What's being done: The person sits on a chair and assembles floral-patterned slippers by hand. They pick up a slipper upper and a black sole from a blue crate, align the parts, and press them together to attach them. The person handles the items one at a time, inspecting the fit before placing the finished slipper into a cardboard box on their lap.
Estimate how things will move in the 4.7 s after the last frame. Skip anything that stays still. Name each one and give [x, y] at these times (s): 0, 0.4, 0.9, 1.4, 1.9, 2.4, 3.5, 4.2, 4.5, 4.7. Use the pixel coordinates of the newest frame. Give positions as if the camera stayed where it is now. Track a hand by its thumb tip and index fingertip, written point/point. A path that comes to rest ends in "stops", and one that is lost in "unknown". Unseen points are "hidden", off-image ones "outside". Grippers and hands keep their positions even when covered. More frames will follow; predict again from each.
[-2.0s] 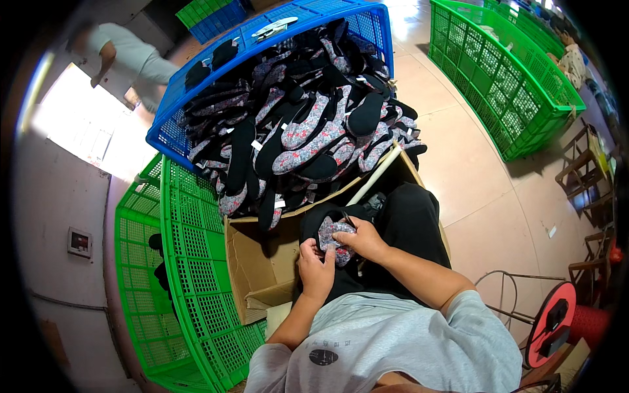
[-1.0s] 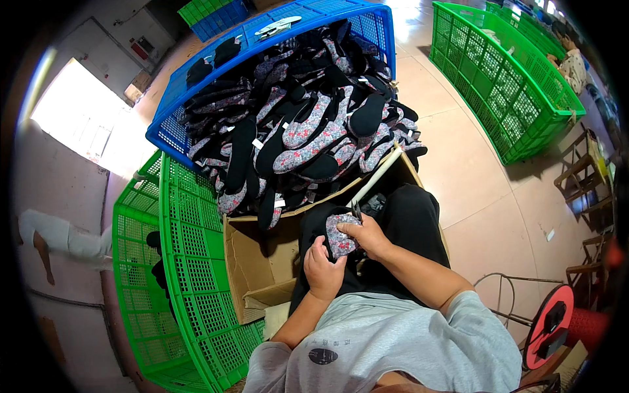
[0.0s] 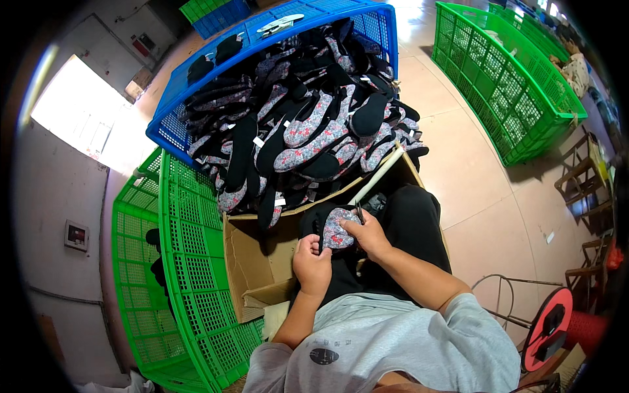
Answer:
black slipper with floral lining: [338, 229] [332, 231] [332, 228] [331, 238] [332, 244] [324, 236] [323, 223] [341, 213] [335, 209] [334, 206]
small black thread snips: [360, 213] [352, 221] [354, 217] [356, 221] [348, 233] [343, 235] hidden hidden hidden hidden
left hand: [328, 250]/[319, 240] [314, 240]/[312, 230] [339, 240]/[328, 222] [335, 256]/[334, 238] [331, 236]/[330, 223] [312, 214]/[310, 215] [317, 220]/[299, 203] [347, 240]/[346, 236] [369, 270]/[354, 265] [368, 265]/[353, 261]
right hand: [342, 220]/[343, 216] [337, 233]/[337, 236] [344, 228]/[341, 234] [346, 233]/[348, 224] [341, 245]/[342, 243] [334, 249]/[341, 247] [339, 241]/[338, 217] [356, 219]/[344, 222] stops

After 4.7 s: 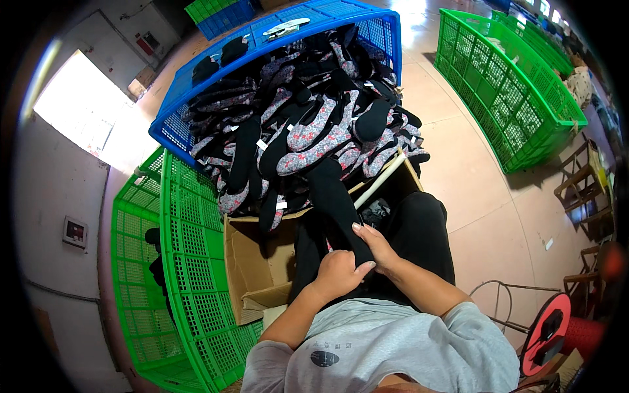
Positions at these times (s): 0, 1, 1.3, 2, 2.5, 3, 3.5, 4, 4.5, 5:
black slipper with floral lining: [337, 210] [313, 238] [319, 230] [316, 227] [310, 232] [315, 221] [311, 237] [313, 246] [341, 260] [350, 256]
small black thread snips: hidden [378, 208] [367, 221] [372, 216] [375, 214] [388, 212] [374, 218] [366, 224] [355, 240] hidden
left hand: [369, 269]/[355, 265] [337, 266]/[327, 265] [334, 245]/[337, 218] [339, 231]/[336, 221] [356, 233]/[349, 229] [334, 235]/[330, 222] [274, 244]/[251, 212] [288, 227]/[267, 208] [327, 228]/[316, 209] [342, 225]/[320, 200]
right hand: [356, 226]/[346, 226] [369, 208]/[357, 205] [358, 226]/[344, 213] [364, 215]/[351, 211] [365, 216]/[355, 217] [379, 210]/[368, 215] [365, 221]/[359, 229] [353, 227]/[350, 227] [342, 251]/[341, 236] [347, 246]/[342, 240]

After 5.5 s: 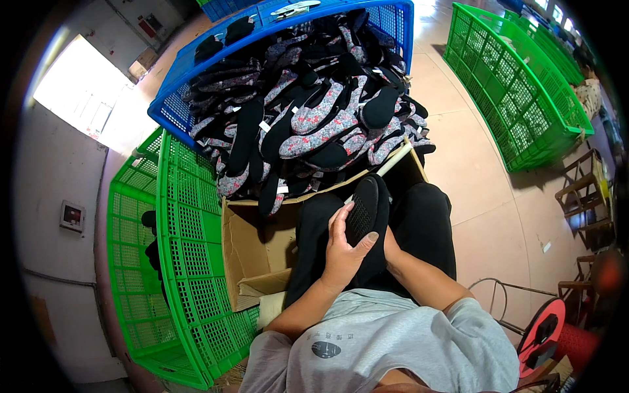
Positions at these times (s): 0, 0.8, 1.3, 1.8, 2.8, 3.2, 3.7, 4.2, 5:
black slipper with floral lining: [368, 221] [332, 218] [327, 214] [312, 205] [338, 225] [249, 204] [152, 246] hidden hidden
black slipper with floral lining: [272, 194] [272, 194] [272, 194] [272, 194] [272, 194] [272, 194] [272, 194] [272, 191] [328, 270]
small black thread snips: hidden [360, 226] [368, 221] [378, 214] [401, 201] [395, 201] [392, 203] [382, 211] [399, 200]
left hand: [375, 233]/[348, 204] [314, 203]/[308, 187] [319, 204]/[318, 195] [307, 209]/[295, 199] [277, 216]/[289, 213] [207, 227]/[214, 222] [232, 214]/[227, 210] [275, 212]/[263, 197] [288, 264]/[298, 249]
right hand: [363, 213]/[353, 208] [346, 235]/[342, 226] [356, 224]/[351, 220] [367, 209]/[357, 223] [390, 199]/[380, 203] [387, 199]/[377, 202] [383, 203]/[374, 206] [371, 213]/[364, 213] [382, 205]/[378, 199]

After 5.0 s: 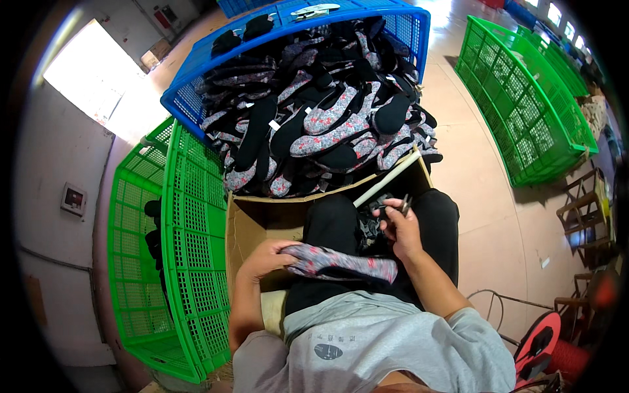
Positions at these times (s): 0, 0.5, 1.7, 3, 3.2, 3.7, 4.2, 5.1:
black slipper with floral lining: [339, 264] [345, 262] [353, 261] stops
small black thread snips: [405, 205] [375, 224] [359, 227] [360, 217] [359, 217] [355, 229] [356, 227] [354, 231]
left hand: [292, 262]/[303, 247] [315, 255]/[322, 237] [332, 246]/[332, 225] [335, 236]/[335, 225] [333, 235]/[334, 225] [331, 236]/[331, 226] [332, 236]/[331, 226] [337, 240]/[336, 235]
right hand: [388, 209]/[385, 203] [359, 232]/[354, 228] [346, 238]/[347, 232] [346, 222]/[345, 221] [354, 221]/[351, 217] [357, 238]/[352, 221] [355, 234]/[351, 220] [359, 236]/[351, 227]

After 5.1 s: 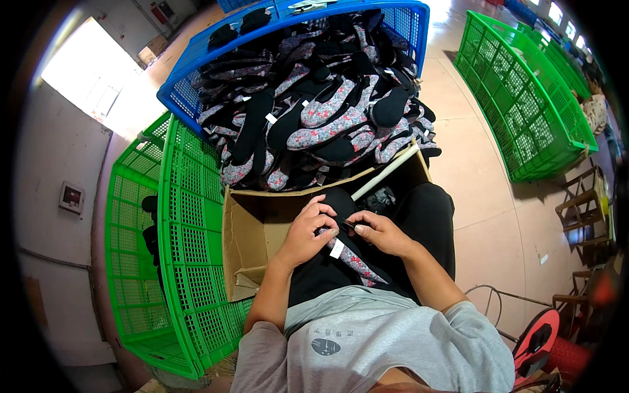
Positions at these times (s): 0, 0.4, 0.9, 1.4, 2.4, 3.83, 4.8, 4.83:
black slipper with floral lining: [349, 255] [349, 256] [349, 255] [349, 255] [336, 253] [328, 260] [323, 259] [323, 259]
small black thread snips: [351, 225] [349, 230] [346, 229] [346, 229] [357, 223] [361, 213] [369, 207] [369, 207]
left hand: [334, 234]/[333, 229] [336, 225]/[332, 222] [339, 221]/[335, 221] [341, 220]/[336, 219] [276, 218]/[270, 193] [330, 254]/[324, 222] [337, 227]/[340, 213] [339, 222]/[341, 213]
right hand: [356, 229]/[348, 221] [357, 233]/[348, 228] [354, 233]/[348, 228] [353, 233]/[349, 226] [350, 232]/[351, 221] [356, 218]/[350, 217] [356, 212]/[358, 213] [355, 212]/[357, 213]

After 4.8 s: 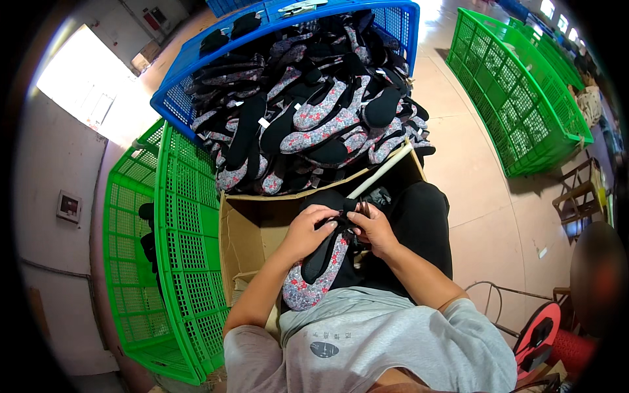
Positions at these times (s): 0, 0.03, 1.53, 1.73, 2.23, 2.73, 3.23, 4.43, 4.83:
small black thread snips: [364, 208] [364, 208] [352, 218] [350, 218] [350, 216] [350, 213] [351, 214] [354, 214] [358, 212]
left hand: [333, 229]/[335, 215] [334, 224]/[336, 215] [350, 206]/[347, 208] [350, 205]/[347, 206] [351, 204]/[350, 205] [354, 207]/[349, 207] [355, 208]/[351, 209] [358, 205]/[353, 208] [352, 199]/[353, 204]
right hand: [351, 213]/[353, 215] [350, 214]/[352, 215] [355, 219]/[355, 224] [355, 218]/[354, 224] [354, 216]/[355, 223] [355, 215]/[357, 222] [355, 215]/[358, 222] [357, 215]/[360, 221] [366, 214]/[367, 220]

